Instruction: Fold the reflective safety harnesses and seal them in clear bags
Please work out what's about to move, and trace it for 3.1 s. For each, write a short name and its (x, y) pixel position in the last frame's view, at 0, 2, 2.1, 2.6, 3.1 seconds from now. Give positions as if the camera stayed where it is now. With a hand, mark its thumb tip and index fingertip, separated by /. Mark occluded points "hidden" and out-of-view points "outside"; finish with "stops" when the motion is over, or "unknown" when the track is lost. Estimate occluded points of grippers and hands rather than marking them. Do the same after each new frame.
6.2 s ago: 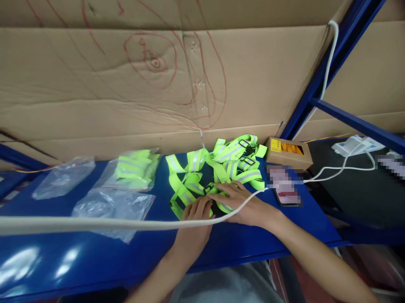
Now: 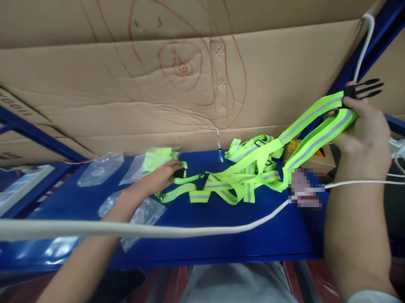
neon green reflective safety harness: (237, 175) (219, 177) (221, 183) (227, 182) (231, 182)
right hand: (341, 104)/(353, 92) (303, 109)/(301, 82) (275, 123)/(266, 99) (257, 138)/(247, 112) (245, 142)/(236, 117)

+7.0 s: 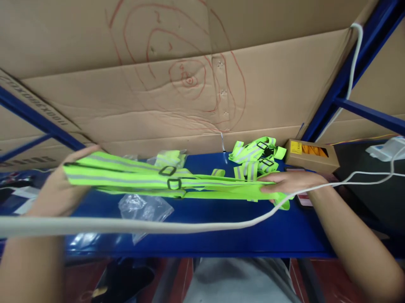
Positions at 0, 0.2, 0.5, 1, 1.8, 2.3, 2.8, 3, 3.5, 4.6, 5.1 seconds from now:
neon green reflective safety harness: (180, 182) (180, 183) (196, 192) (201, 201) (222, 200) (225, 196) (227, 201) (228, 200) (230, 192) (232, 197) (234, 199)
left hand: (110, 170)/(99, 148) (114, 204)/(102, 180) (148, 266)/(147, 249) (186, 284)/(196, 255) (229, 275)/(248, 228) (233, 248)/(246, 209) (231, 242)/(254, 243) (233, 231)/(253, 226) (251, 232)/(247, 218) (242, 215)/(243, 220) (247, 218)/(249, 211)

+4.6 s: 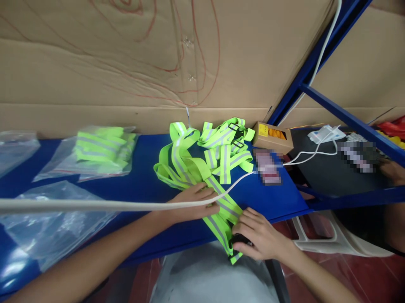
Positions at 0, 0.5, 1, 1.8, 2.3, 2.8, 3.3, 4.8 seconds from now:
neon green reflective safety harness: (201, 183) (204, 186) (202, 186) (202, 189) (198, 186) (200, 198) (196, 186) (194, 200)
left hand: (212, 201)/(213, 205) (217, 203)/(220, 195) (216, 198)/(226, 188) (215, 200)/(228, 189) (213, 199)/(225, 189) (212, 196)/(224, 186) (212, 198)/(223, 188) (197, 237)/(196, 214)
right hand: (234, 248)/(235, 235) (232, 265)/(224, 240) (227, 252)/(225, 231) (214, 251)/(217, 225) (211, 248)/(207, 213) (211, 248)/(206, 228) (204, 224)/(199, 206) (207, 244)/(197, 218)

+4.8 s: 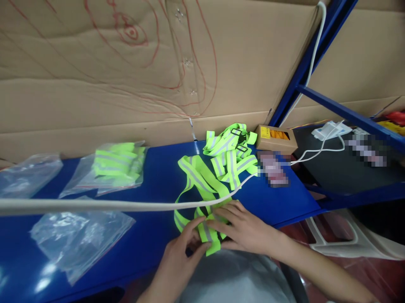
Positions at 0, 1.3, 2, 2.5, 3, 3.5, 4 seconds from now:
neon green reflective safety harness: (202, 206) (215, 219) (204, 206) (205, 209) (203, 209) (199, 202) (199, 200)
left hand: (208, 244)/(206, 220) (220, 231)/(233, 210) (213, 214)/(225, 197) (207, 196)/(219, 189) (208, 204)/(220, 192) unknown
right hand: (219, 251)/(207, 225) (241, 258)/(225, 248) (210, 234)/(212, 226) (210, 252)/(200, 223) (196, 219)/(203, 213) (191, 215)/(194, 205) (201, 222)/(193, 200)

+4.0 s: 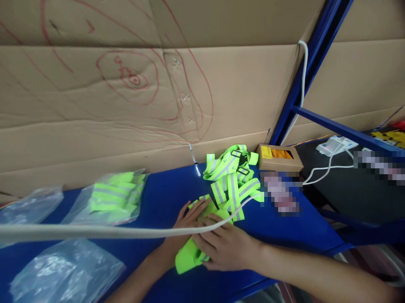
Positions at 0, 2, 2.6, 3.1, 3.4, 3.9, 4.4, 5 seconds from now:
neon green reflective safety harness: (199, 234) (202, 232) (197, 226) (200, 215) (195, 212) (189, 204) (204, 218) (174, 232)
right hand: (201, 265)/(192, 236) (204, 268)/(199, 247) (189, 229)/(199, 226) (192, 203)/(198, 197) (197, 213)/(197, 184) (197, 204)/(200, 207) (219, 184)/(194, 200) (194, 257)/(180, 223)

